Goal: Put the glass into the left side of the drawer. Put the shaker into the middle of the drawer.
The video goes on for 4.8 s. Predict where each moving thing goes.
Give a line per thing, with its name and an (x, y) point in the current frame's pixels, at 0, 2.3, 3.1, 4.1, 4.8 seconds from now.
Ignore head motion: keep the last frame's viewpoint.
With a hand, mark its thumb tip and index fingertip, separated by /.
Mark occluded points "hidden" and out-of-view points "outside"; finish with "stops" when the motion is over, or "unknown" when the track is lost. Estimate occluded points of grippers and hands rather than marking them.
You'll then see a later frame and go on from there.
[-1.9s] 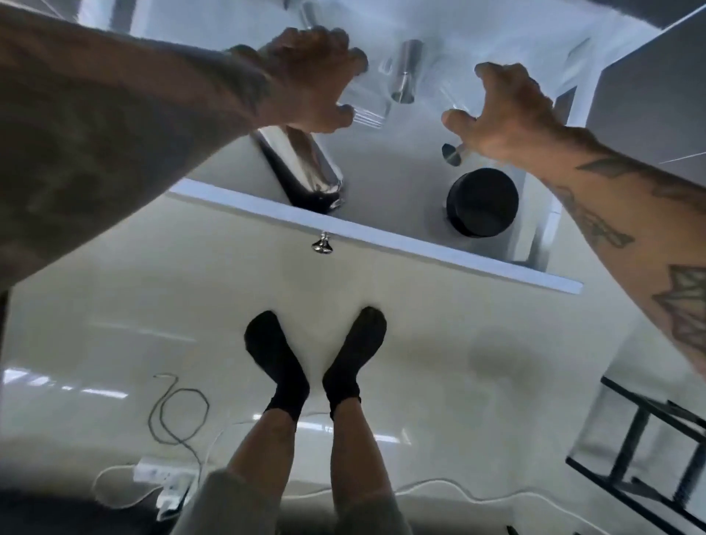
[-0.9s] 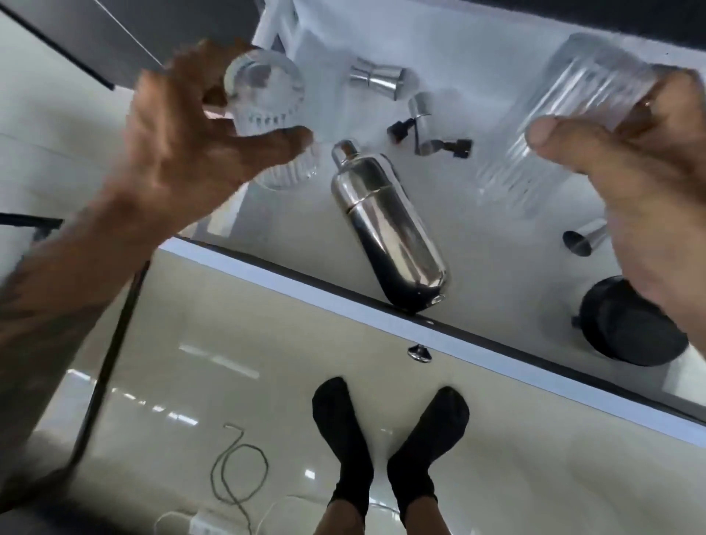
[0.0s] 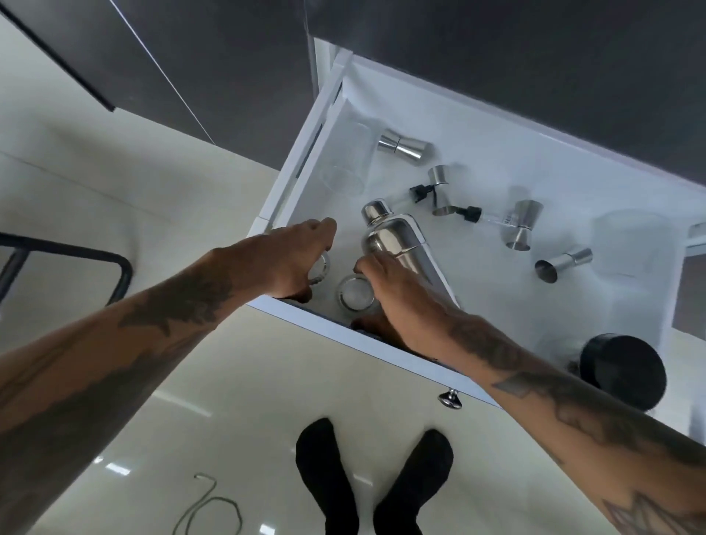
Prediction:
clear glass: (346, 157) (365, 179) (366, 205) (341, 217) (344, 222)
clear glass: (629, 245) (660, 241) (605, 241) (386, 242) (386, 242)
steel jigger: (403, 146) (403, 146) (403, 146) (403, 146) (416, 155)
steel jigger: (440, 190) (440, 190) (440, 190) (440, 190) (454, 187)
left hand: (308, 298)/(327, 252) (413, 172)/(371, 168) (366, 238)/(355, 183) (352, 247)/(361, 213) (394, 151)/(414, 137)
right hand: (377, 319)/(360, 278) (615, 257)/(685, 245) (588, 269)/(625, 224) (437, 250)/(433, 207) (443, 191)/(452, 170)

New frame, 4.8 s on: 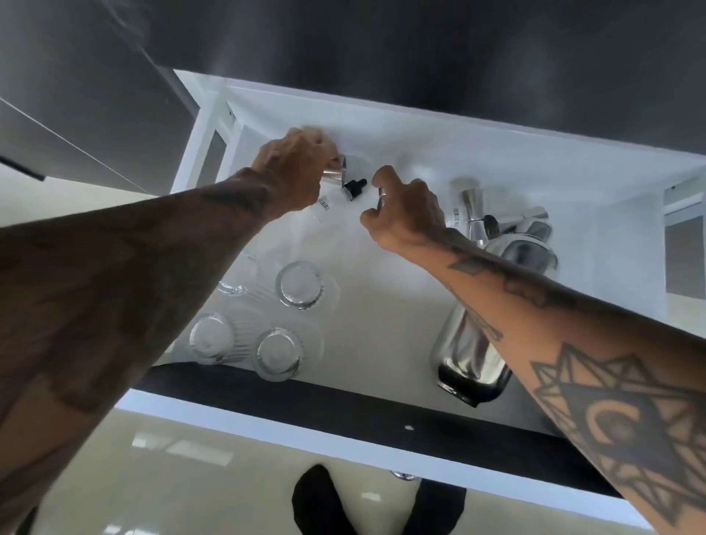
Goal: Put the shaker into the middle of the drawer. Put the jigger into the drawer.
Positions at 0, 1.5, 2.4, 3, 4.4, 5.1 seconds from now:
steel cocktail shaker: (492, 320) (492, 320) (458, 312) (449, 384) (436, 378) (436, 378)
steel jigger: (334, 171) (440, 244) (519, 235) (519, 235) (440, 214) (386, 313)
steel jigger: (382, 199) (494, 245) (499, 248) (499, 248) (458, 324) (413, 318)
left hand: (305, 173)/(328, 151) (421, 261)/(417, 237) (402, 340)/(439, 272) (442, 367)/(428, 341) (424, 234)/(444, 192) (397, 317)/(408, 281)
right hand: (369, 206)/(377, 180) (510, 252)/(517, 243) (492, 365)/(510, 301) (506, 265)/(509, 231) (431, 329)/(448, 295) (422, 301)/(426, 253)

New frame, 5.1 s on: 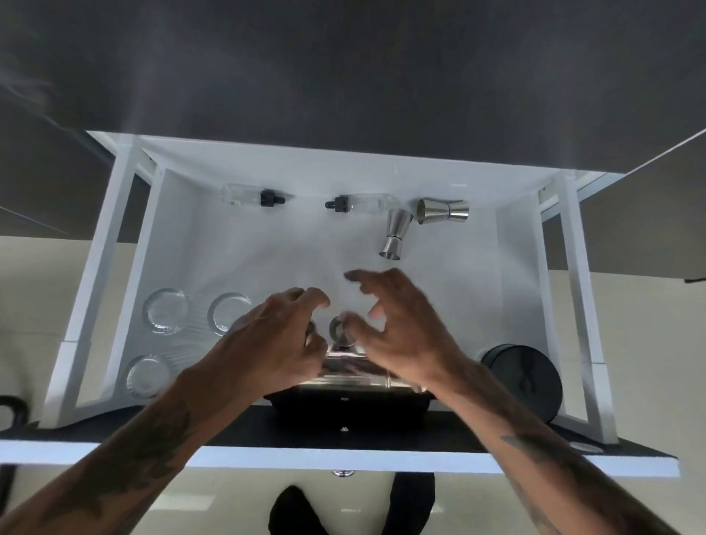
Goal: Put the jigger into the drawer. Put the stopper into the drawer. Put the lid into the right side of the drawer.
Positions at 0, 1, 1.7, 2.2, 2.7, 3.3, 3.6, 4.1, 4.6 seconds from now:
steel jigger: (395, 234) (409, 250) (390, 294) (377, 325) stops
steel jigger: (442, 211) (434, 252) (407, 321) (409, 328) stops
clear dropper bottle with black stopper: (253, 196) (253, 196) (253, 196) (278, 212) (297, 223) (342, 298) (339, 303) (341, 296) (341, 296)
clear dropper bottle with black stopper: (360, 204) (360, 204) (360, 204) (360, 204) (365, 244) (364, 288) (363, 303) (368, 296) (368, 296)
jar with round black lid: (523, 382) (523, 382) (523, 382) (523, 382) (523, 382) (523, 382) (523, 382) (523, 382) (519, 348)
left hand: (324, 331)/(333, 297) (395, 279)/(396, 254) (379, 330)/(382, 307) (286, 206)/(286, 183) (300, 236)/(303, 218) (345, 296)/(347, 283) (325, 293)/(322, 302) (498, 370)/(482, 390) (489, 328)/(476, 341)
right hand: (342, 314)/(343, 271) (414, 272)/(431, 221) (388, 334)/(389, 312) (381, 221)/(375, 201) (369, 252)/(364, 240) (366, 303)/(349, 284) (368, 306)/(347, 290) (531, 363)/(521, 325) (515, 326)/(513, 302)

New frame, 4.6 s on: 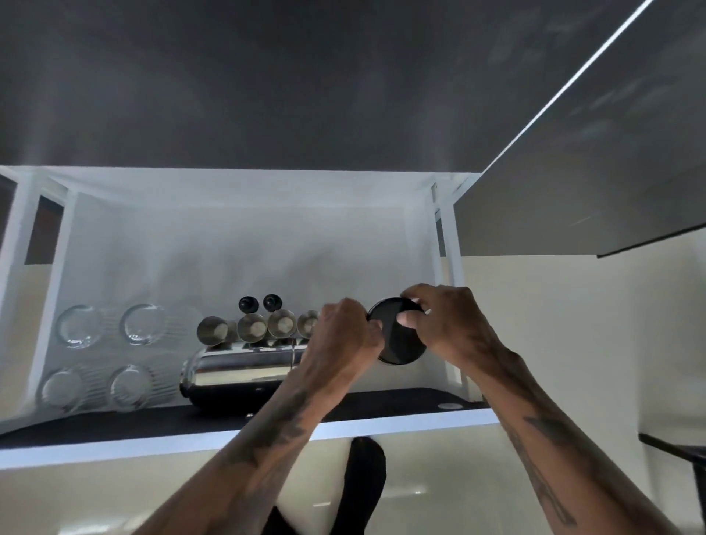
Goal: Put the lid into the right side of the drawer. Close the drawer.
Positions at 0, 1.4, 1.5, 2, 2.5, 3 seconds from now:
jar with round black lid: (396, 330) (336, 406) stops
white drawer with dark front: (248, 309) (236, 296) (236, 282) (245, 235) (238, 219) (242, 190)
left hand: (377, 316)/(370, 328) (196, 412)/(181, 357) (197, 389)/(183, 335) (236, 322)/(207, 264) (220, 333)/(199, 267) (247, 296)/(209, 236)
right hand: (400, 312)/(403, 291) (257, 407)/(281, 354) (254, 387)/(281, 333) (249, 310)/(275, 250) (228, 322)/(242, 260) (252, 298)/(264, 233)

